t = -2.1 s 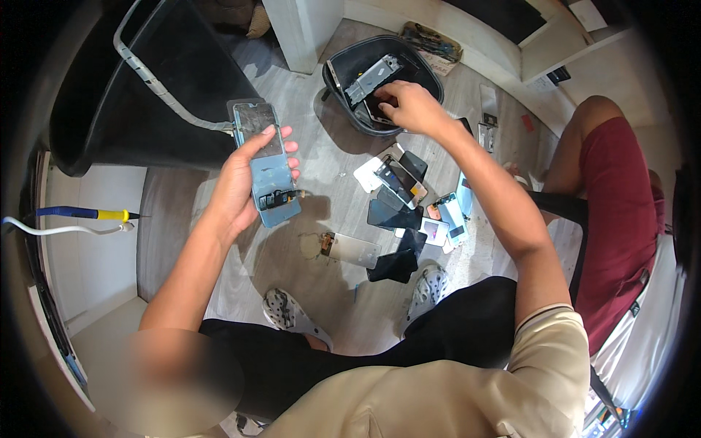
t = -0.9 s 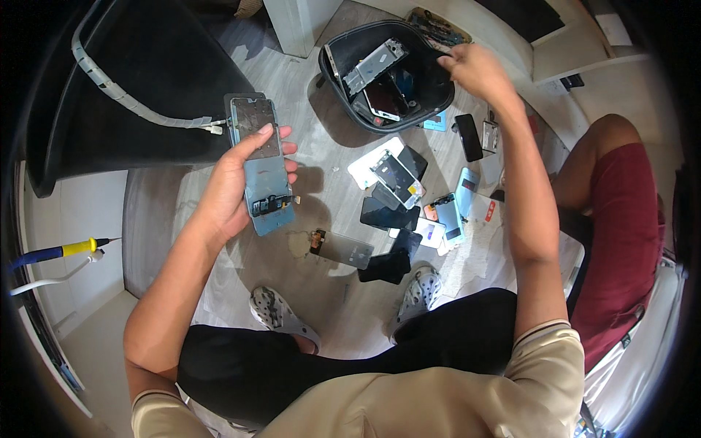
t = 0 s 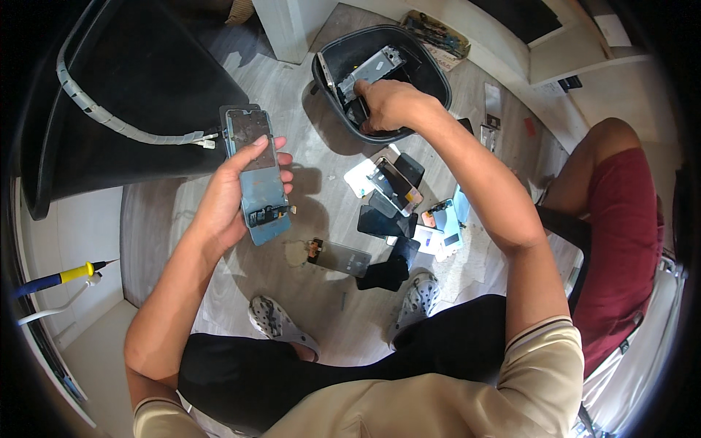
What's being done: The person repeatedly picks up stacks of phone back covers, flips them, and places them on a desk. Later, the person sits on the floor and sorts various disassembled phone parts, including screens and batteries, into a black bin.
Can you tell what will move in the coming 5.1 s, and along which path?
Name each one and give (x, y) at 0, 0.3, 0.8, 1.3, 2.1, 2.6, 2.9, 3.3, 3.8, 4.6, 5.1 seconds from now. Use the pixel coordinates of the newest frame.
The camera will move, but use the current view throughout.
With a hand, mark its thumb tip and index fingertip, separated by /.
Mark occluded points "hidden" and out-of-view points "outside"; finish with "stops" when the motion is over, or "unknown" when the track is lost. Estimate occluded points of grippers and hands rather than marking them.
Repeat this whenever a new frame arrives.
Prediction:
stack of phone screens: (256, 173) (253, 173) (254, 174) (258, 174) (268, 181) (258, 185) (254, 187) (255, 190) (260, 184) (256, 182) (257, 192)
gold-framed screen with yellow sticker: (394, 187) (394, 187) (394, 187) (394, 187) (391, 187) (342, 252) stops
blue-gray phone back cover: hidden hidden hidden hidden hidden (403, 163) (400, 163) (398, 163) (360, 198) (412, 85) (368, 99)
white-edged black phone panel: (367, 112) (376, 96) (411, 85) hidden hidden hidden hidden hidden hidden hidden hidden
left hand: (264, 134)/(286, 142) (259, 134)/(283, 140) (261, 137)/(283, 143) (265, 138)/(289, 142) (280, 142)/(300, 146) (267, 147)/(288, 151) (263, 151)/(284, 155) (266, 152)/(284, 157) (272, 147)/(288, 150) (264, 146)/(285, 150) (268, 157)/(283, 162)
right hand: (371, 127)/(364, 94) (386, 95)/(378, 72) (410, 67)/(413, 50) (416, 186)/(424, 169) (393, 202)/(416, 172) (381, 204)/(391, 197) (399, 177)/(424, 129) (417, 162)/(421, 157) (390, 227)/(393, 229) (444, 128)/(443, 123) (380, 180)/(370, 155)

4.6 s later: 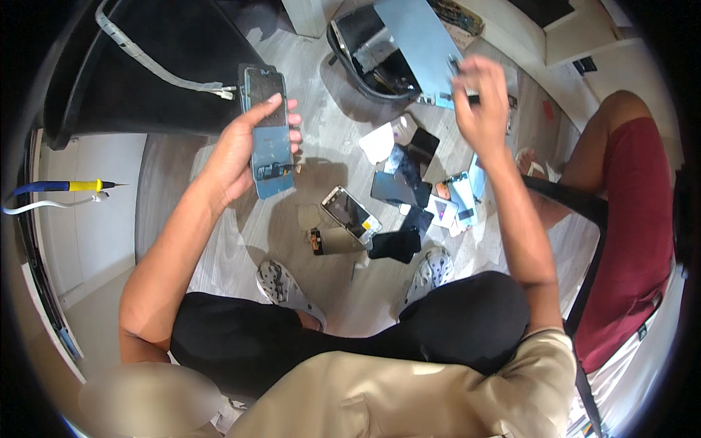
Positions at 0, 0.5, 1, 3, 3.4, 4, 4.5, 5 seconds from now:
stack of phone screens: (268, 130) (269, 142) (268, 152) (286, 145) (320, 152) (325, 167) stops
blue-gray phone back cover: (422, 49) (379, 62) stops
beige-backed screen marked M: (379, 142) (379, 142) (377, 138) (305, 147) (335, 161) hidden hidden hidden
gray-backed screen with green sticker: (419, 150) (419, 150) hidden (440, 171) (436, 185) (371, 186) (372, 184) (363, 184)
light blue screen with dark label: (462, 200) (462, 200) (462, 200) (462, 200) (462, 200) (462, 200) (457, 203) (465, 217)
left hand: (277, 95)/(298, 104) (280, 107)/(296, 117) (279, 121)/(294, 130) (294, 113)/(313, 114) (336, 125)/(351, 129) (343, 143)/(348, 145) (344, 134)/(352, 139) (343, 131)/(351, 138)
right hand: (452, 87)/(451, 81) (395, 149)/(385, 124) (374, 149)/(363, 134) (446, 167)/(441, 160) (430, 182)/(432, 169) (353, 194)/(342, 170) (452, 201)/(464, 190) (461, 190)/(465, 183)

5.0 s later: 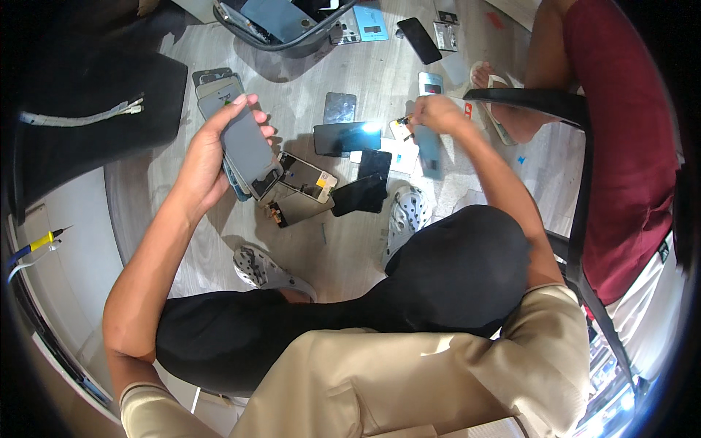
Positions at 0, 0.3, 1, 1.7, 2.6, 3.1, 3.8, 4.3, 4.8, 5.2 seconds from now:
stack of phone screens: (238, 135) (245, 131) (249, 120) (226, 146) (266, 166) (262, 149) (252, 140) (252, 141) (267, 139) (294, 142)
light blue screen with dark label: (428, 148) (426, 107) (258, 108) (233, 127) hidden hidden hidden hidden hidden hidden
blue-backed screen with copper flex: (370, 22) (370, 22) (370, 22) (365, 18) (268, 152) (268, 146) (258, 140) (257, 142) (271, 136) hidden
black phone screen: (419, 41) (419, 41) (419, 41) (419, 41) (419, 41) (417, 40) (404, 43) stops
pale blue screen with red stamp: (430, 88) (430, 88) (430, 88) (430, 88) (430, 88) (430, 88) (430, 88) (431, 95) (408, 70) (308, 121)
left hand: (240, 96)/(260, 100) (248, 92)/(268, 96) (261, 111)/(263, 81) (231, 126)/(243, 109) (274, 153)/(300, 145) (278, 146)/(291, 127) (267, 132)/(279, 115) (268, 129)/(280, 114) (268, 97)/(294, 108) (305, 137)/(329, 125)
right hand: (417, 121)/(420, 112) (452, 91)/(452, 73) (315, 148)/(297, 122) (357, 25)/(379, 18) (284, 137)/(265, 100) (408, 54)/(426, 38) (430, 98)/(446, 86) (415, 99)/(450, 73) (432, 64)/(421, 61) (383, 97)/(387, 82)

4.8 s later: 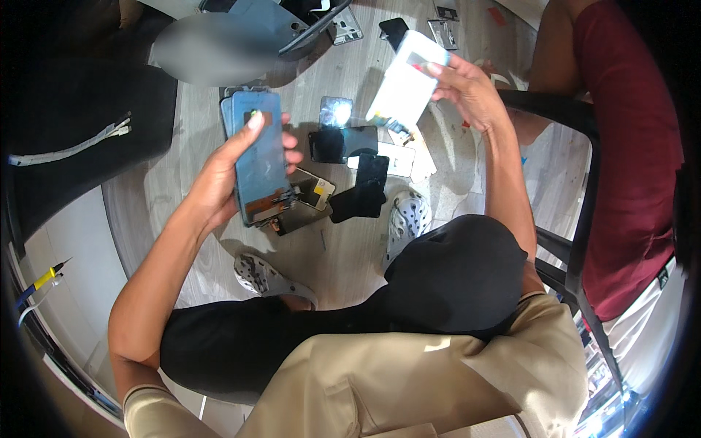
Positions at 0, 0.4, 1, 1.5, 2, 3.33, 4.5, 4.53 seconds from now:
stack of phone screens: (259, 157) (287, 161) (261, 156) (260, 140) (242, 149) (232, 163) stops
pale blue screen with red stamp: (406, 85) (296, 153) (265, 148) (257, 148) hidden hidden hidden hidden
copper-backed screen: (418, 153) (418, 153) (416, 156) (341, 89) (242, 169) (227, 186) hidden hidden
gold-backed screen: (371, 178) (371, 178) (371, 178) (371, 178) (371, 178) (366, 160) (236, 159) (230, 158)
left hand: (256, 115)/(286, 120) (297, 159)/(323, 139) (265, 151)/(292, 130) (269, 126)/(284, 99) (231, 125)/(275, 101) (228, 144)/(259, 123) (229, 156)/(259, 134) (224, 156)/(254, 134)
right hand: (431, 68)/(420, 63) (380, 102)/(385, 85) (415, 153)/(404, 126) (395, 98)/(368, 80) (373, 159)/(386, 144) (400, 190)/(400, 184) (313, 120)/(327, 115) (328, 135)/(337, 120)

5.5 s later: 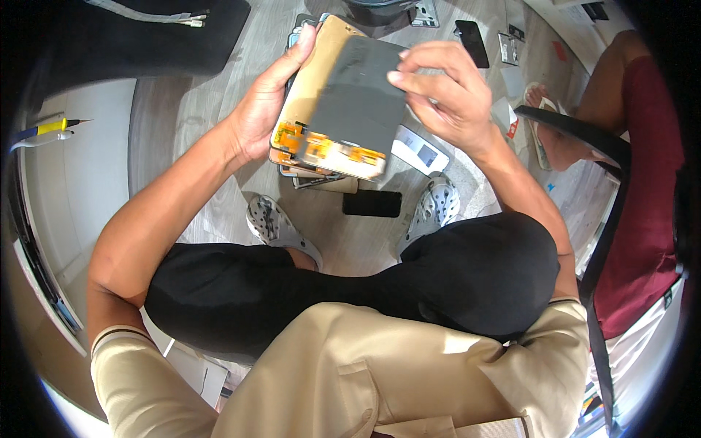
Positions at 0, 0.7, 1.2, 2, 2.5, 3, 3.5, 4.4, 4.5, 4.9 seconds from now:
stack of phone screens: (312, 96) (347, 42) (438, 91) (443, 106) (448, 108) (462, 90) (421, 77) (262, 94) (264, 96) (277, 86)
dark gray screen with orange flex: (353, 107) hidden hidden hidden hidden hidden hidden (267, 94) (269, 95) (282, 84)
glossy dark phone screen: (397, 87) (397, 87) (397, 87) (397, 87) (397, 87) (397, 87) (397, 87) (392, 109) (394, 103) (416, 118)
left hand: (311, 32)/(358, 65) (407, 78)/(350, 8) (454, 126)/(450, 76) (458, 140)/(467, 78) (458, 136)/(471, 104) (499, 73)/(469, 40) (445, 80)/(441, 79) (267, 74)/(280, 73) (270, 77)/(282, 76) (285, 72)/(298, 65)
right hand: (404, 94)/(391, 82) (332, 139)/(325, 53) (420, 132)/(435, 80) (423, 119)/(437, 87) (424, 123)/(436, 89) (448, 89)/(433, 83) (413, 92)/(405, 65) (413, 107)/(394, 87) (416, 100)/(403, 89) (415, 125)/(423, 110)

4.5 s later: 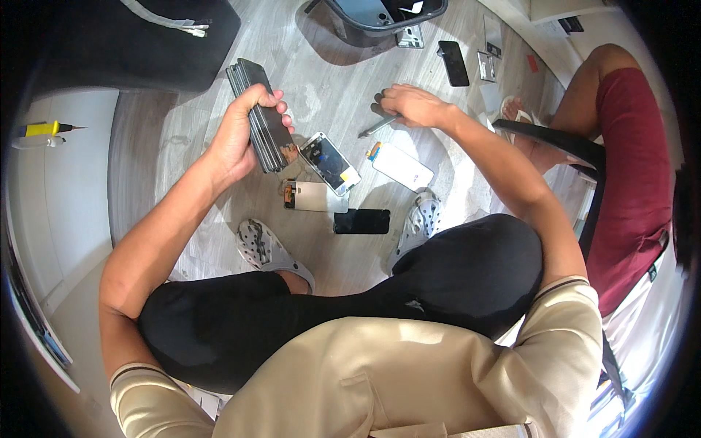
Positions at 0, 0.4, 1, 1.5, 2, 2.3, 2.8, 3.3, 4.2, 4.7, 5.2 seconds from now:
stack of phone screens: (262, 116) (276, 93) (323, 23) outside outside outside outside outside stops
black phone screen: (453, 64) (453, 64) (453, 64) (453, 64) (453, 64) (453, 64) (453, 64) (445, 53) (417, 36) outside (372, 0)
dark gray screen with orange flex: (269, 115) (283, 104) (294, 52) (264, 29) (264, 20) hidden hidden hidden hidden hidden hidden
glossy dark phone screen: (380, 123) (401, 136) (389, 161) (413, 91) outside hidden hidden hidden hidden hidden hidden
white-backed screen with orange flex: (400, 165) (400, 165) (379, 170) (379, 105) (353, 83) stops
silver metal phone midframe: (410, 37) (410, 37) (410, 37) (410, 37) (410, 37) (410, 37) (410, 37) (410, 37) (407, 32) outside outside
left hand: (273, 97)/(282, 95) (288, 92)/(298, 85) (301, 38)/(308, 29) (270, 9)/(280, 1) outside outside outside outside (366, 3)/outside outside outside
right hand: (402, 120)/(390, 109) (402, 144)/(408, 129) (394, 183)/(399, 155) (415, 88)/(402, 72) outside outside (441, 54)/(446, 52) (436, 49)/(442, 52) (416, 28)/(430, 27) outside (474, 103)/(491, 94)

